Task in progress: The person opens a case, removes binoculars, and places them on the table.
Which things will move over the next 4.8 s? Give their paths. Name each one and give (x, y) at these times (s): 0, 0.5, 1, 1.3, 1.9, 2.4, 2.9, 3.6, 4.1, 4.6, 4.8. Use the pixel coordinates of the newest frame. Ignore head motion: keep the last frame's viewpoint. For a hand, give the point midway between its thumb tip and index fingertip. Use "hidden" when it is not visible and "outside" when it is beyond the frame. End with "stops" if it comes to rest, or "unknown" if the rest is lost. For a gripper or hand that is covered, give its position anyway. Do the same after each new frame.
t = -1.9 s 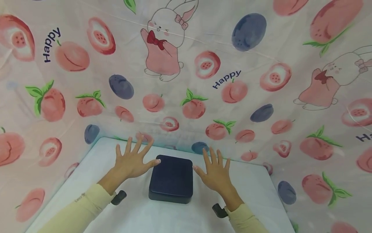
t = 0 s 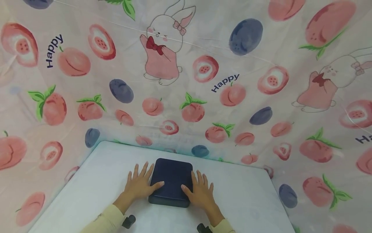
dark blue square case lid: (171, 179) (171, 179) (171, 178) (171, 178) (171, 178) (172, 177) (170, 174) (158, 171) (149, 170) (140, 169) (137, 168)
left hand: (159, 173) (159, 174) (156, 176) (155, 176) (155, 177) (157, 175) (154, 172) (141, 169) (132, 168) (123, 167) (119, 168)
right hand: (189, 177) (190, 178) (192, 180) (192, 182) (192, 184) (193, 181) (191, 177) (179, 174) (171, 173) (162, 172) (159, 172)

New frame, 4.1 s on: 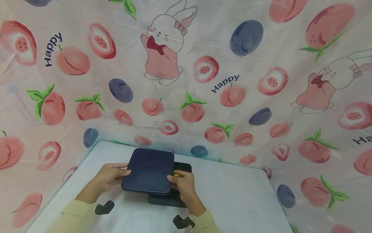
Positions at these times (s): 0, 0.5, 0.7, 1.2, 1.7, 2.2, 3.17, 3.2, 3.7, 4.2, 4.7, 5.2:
dark blue square case lid: (149, 170) (140, 169) (137, 169) (129, 168) (121, 171) (116, 173) (115, 178) stops
left hand: (131, 168) (122, 167) (118, 168) (111, 168) (104, 169) (99, 172) (98, 175) (98, 175) (95, 176) (110, 170) (131, 167) (153, 168)
right hand: (170, 174) (162, 172) (159, 172) (151, 171) (145, 174) (140, 178) (136, 185) (136, 185) (135, 183) (144, 174) (161, 170) (176, 170)

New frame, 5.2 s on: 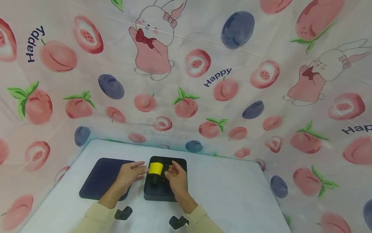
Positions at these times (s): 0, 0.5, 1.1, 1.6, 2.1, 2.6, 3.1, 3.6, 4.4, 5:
yellow and black binoculars: (164, 173) (164, 173) (164, 172) (163, 172) (164, 172) (164, 173) (168, 171) (172, 169) (181, 167) (188, 167)
left hand: (147, 165) (149, 173) stops
right hand: (170, 166) (169, 169) (163, 172) (162, 173) (163, 173) (164, 173) (167, 172) (171, 170) (180, 168) (187, 168)

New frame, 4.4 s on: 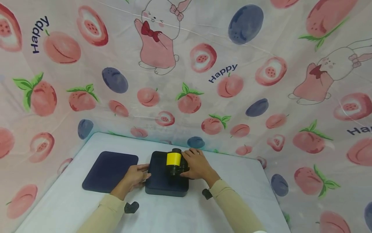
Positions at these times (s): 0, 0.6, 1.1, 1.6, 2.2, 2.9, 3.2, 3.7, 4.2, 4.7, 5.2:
yellow and black binoculars: (183, 162) (190, 163) (195, 164) (199, 164) (204, 166) (209, 166) (210, 167) (214, 167) (218, 168) (221, 169) (221, 171)
right hand: (182, 163) (188, 164) (194, 164) (198, 165) (203, 167) (207, 167) (209, 167) (213, 167) (217, 169) (219, 170) (219, 172)

